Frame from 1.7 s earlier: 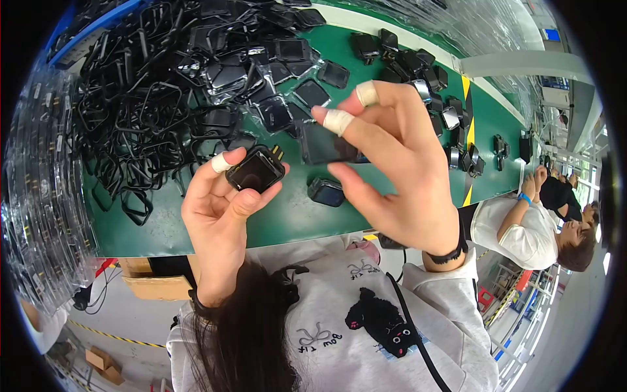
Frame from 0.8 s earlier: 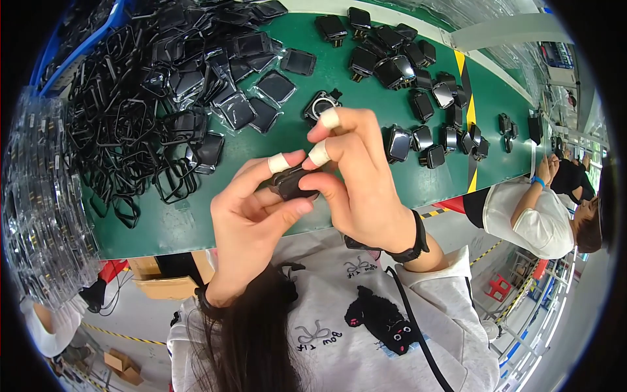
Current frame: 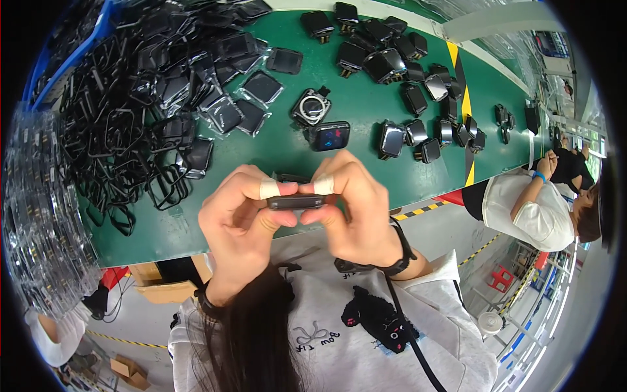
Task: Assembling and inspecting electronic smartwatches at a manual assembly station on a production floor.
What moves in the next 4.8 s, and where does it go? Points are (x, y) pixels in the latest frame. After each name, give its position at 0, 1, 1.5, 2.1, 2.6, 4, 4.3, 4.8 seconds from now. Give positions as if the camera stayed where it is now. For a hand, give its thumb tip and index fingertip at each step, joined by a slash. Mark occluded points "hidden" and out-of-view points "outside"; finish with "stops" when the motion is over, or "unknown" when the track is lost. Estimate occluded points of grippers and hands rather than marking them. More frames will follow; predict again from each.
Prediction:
black smartwatch body: (296, 202) (356, 60) hidden hidden hidden hidden hidden hidden
black smartwatch body: (291, 180) (326, 164) (199, 190) (225, 193) (213, 185) (257, 183) (259, 182) (264, 188)
film-wrapped watch screen cover: (296, 205) (356, 60) hidden hidden hidden hidden hidden hidden
film-wrapped watch screen cover: hidden hidden (213, 115) (199, 122) (234, 112) (261, 200) (261, 192) (264, 194)
left hand: (298, 207)/(288, 190) (331, 163)/(319, 151) (180, 207)/(185, 154) (230, 216)/(208, 166) (204, 203)/(192, 164) (244, 203)/(241, 155) unknown
right hand: (297, 213)/(306, 191) (356, 67)/(351, 46) (226, 127)/(197, 111) (227, 183)/(211, 163) (238, 116)/(243, 93) (280, 200)/(261, 178) (287, 188)/(268, 171) (276, 203)/(261, 174)

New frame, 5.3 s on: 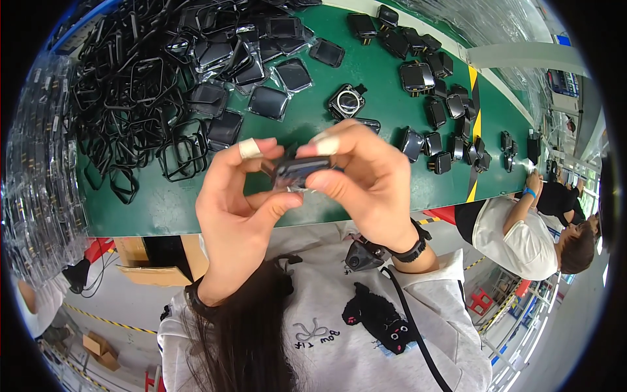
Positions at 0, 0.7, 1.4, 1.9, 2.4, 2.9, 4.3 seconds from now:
black smartwatch body: (300, 169) (302, 153) (299, 181) (303, 194) (318, 199) (334, 202) (288, 176)
film-wrapped watch screen cover: (299, 173) (302, 159) (299, 184) (308, 193) (318, 203) (335, 205) (286, 182)
left hand: (297, 191)/(271, 141) (290, 186)/(282, 180) (291, 187)/(279, 167) (274, 181)/(282, 173) (302, 202)/(255, 184) (315, 206)/(294, 196) (259, 186)/(251, 163)
right hand: (308, 183)/(307, 148) (321, 158)/(310, 130) (299, 193)/(308, 164) (294, 201)/(301, 183) (315, 199)/(318, 181) (338, 223)/(342, 185) (302, 209)/(319, 180)

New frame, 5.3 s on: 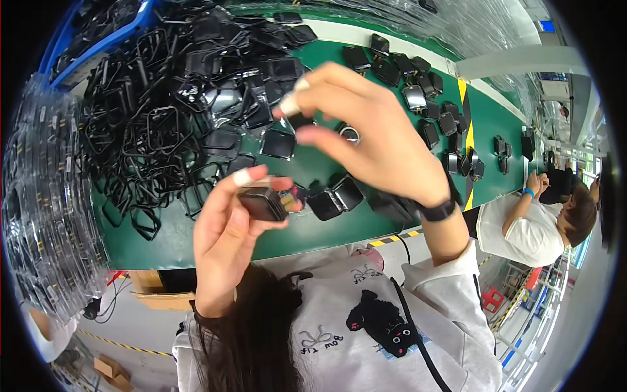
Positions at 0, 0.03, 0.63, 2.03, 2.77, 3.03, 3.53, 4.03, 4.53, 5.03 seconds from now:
black smartwatch body: (263, 203) (257, 198) (270, 174) (291, 195) (329, 200) (333, 204) (333, 207) (330, 209) (331, 231) (403, 148)
film-wrapped watch screen cover: hidden hidden (264, 169) (370, 177) (377, 224) (353, 216) (344, 216) (339, 219) (337, 236) (410, 150)
left hand: (239, 204)/(258, 163) (234, 207)/(252, 165) (246, 186)/(244, 147) (276, 199)/(273, 167) (312, 219)/(303, 170) (317, 225)/(312, 171) (326, 230)/(311, 171) (323, 225)/(309, 176) (322, 232)/(310, 218) (358, 194)/(348, 156)
right hand: (310, 137)/(287, 108) (300, 129)/(279, 106) (327, 172)/(325, 160) (374, 172)/(368, 172) (363, 217)/(369, 202) (347, 203)/(347, 180) (345, 201)/(342, 176) (337, 210)/(334, 175) (323, 240)/(333, 212) (390, 162)/(397, 131)

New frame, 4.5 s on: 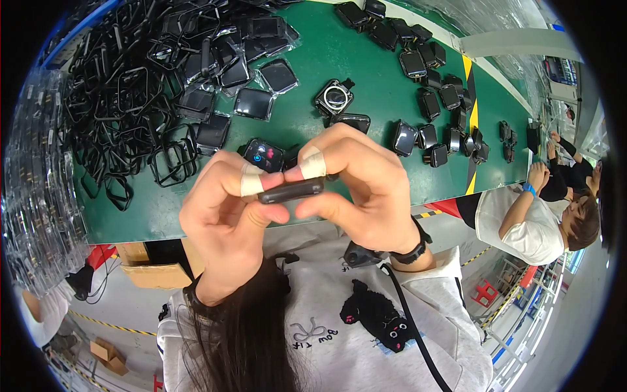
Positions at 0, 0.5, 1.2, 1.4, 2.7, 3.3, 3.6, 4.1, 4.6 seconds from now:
black smartwatch body: (291, 191) (398, 107) hidden hidden hidden (384, 99) stops
black smartwatch body: hidden (335, 157) (272, 139) (236, 148) (204, 150) (254, 149) (259, 150) (289, 161) (283, 153)
film-wrapped watch screen cover: (291, 194) (398, 107) hidden hidden hidden (384, 99) stops
film-wrapped watch screen cover: hidden hidden hidden hidden (261, 142) (327, 211) (320, 209) (306, 174) (299, 181)
left hand: (291, 199)/(277, 181) (340, 159)/(327, 115) (245, 144)/(274, 108) (220, 160)/(232, 115) (203, 165)/(198, 121) (250, 166)/(243, 116) (256, 166)/(247, 117) (285, 182)/(288, 129) (273, 173)/(282, 129)
right hand: (294, 209)/(305, 176) (380, 129)/(388, 96) (280, 86)/(259, 56) (231, 58)/(214, 47) (288, 160)/(295, 149) (333, 235)/(334, 256) (333, 230)/(336, 239) (319, 174)/(316, 146) (315, 178)/(308, 150)

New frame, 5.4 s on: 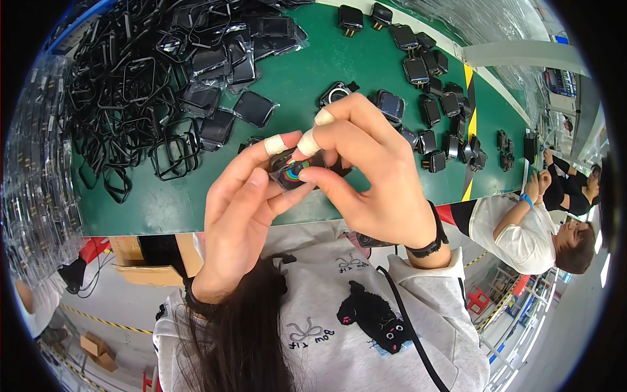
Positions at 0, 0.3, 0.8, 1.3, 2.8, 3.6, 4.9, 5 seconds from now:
black smartwatch body: (293, 169) (290, 169) (298, 183) (325, 176) (352, 57) stops
black smartwatch body: hidden hidden hidden hidden (272, 108) (166, 140) (165, 141) (173, 141)
film-wrapped watch screen cover: (295, 173) (291, 172) (298, 186) (325, 180) (352, 57) stops
film-wrapped watch screen cover: (254, 109) (254, 109) (254, 109) (254, 109) (254, 109) (254, 109) (260, 107) (249, 124)
left hand: (269, 171)/(287, 133) (297, 189)/(286, 137) (294, 189)/(287, 167) (319, 193)/(312, 149) (242, 93)/(274, 71) (171, 155)/(155, 119) (150, 154)/(147, 117) (157, 154)/(156, 118)
right hand: (312, 171)/(310, 147) (304, 171)/(296, 138) (305, 188)/(317, 168) (324, 198)/(340, 159) (342, 95)/(310, 42) (258, 63)/(242, 50) (275, 112)/(269, 82) (268, 126)/(263, 109)

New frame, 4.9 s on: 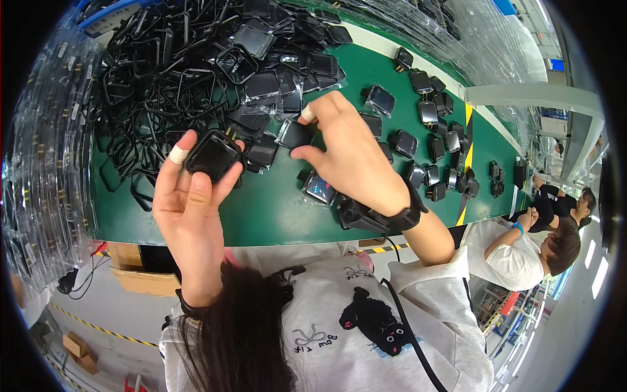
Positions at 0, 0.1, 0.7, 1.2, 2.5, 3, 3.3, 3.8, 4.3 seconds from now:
black smartwatch body: (214, 157) (220, 158) (290, 170) (327, 192) (333, 185) (334, 180) (337, 184) (335, 186) (331, 190)
film-wrapped watch screen cover: (296, 135) (291, 151) (337, 222) (328, 198) (330, 186) (331, 181) (334, 186) (332, 188) (328, 195)
left hand: (200, 168)/(192, 130) (207, 169)/(202, 132) (280, 185)/(274, 138) (331, 219)/(327, 160) (331, 204)/(320, 158) (335, 199)/(323, 152) (338, 205)/(327, 158) (328, 199)/(328, 162) (324, 203)/(325, 168)
right hand: (309, 142)/(310, 115) (307, 155)/(309, 141) (345, 234)/(365, 242) (341, 198)/(343, 178) (344, 186)/(349, 169) (348, 194)/(346, 153) (348, 194)/(348, 155) (338, 199)/(337, 160) (339, 204)/(339, 167)

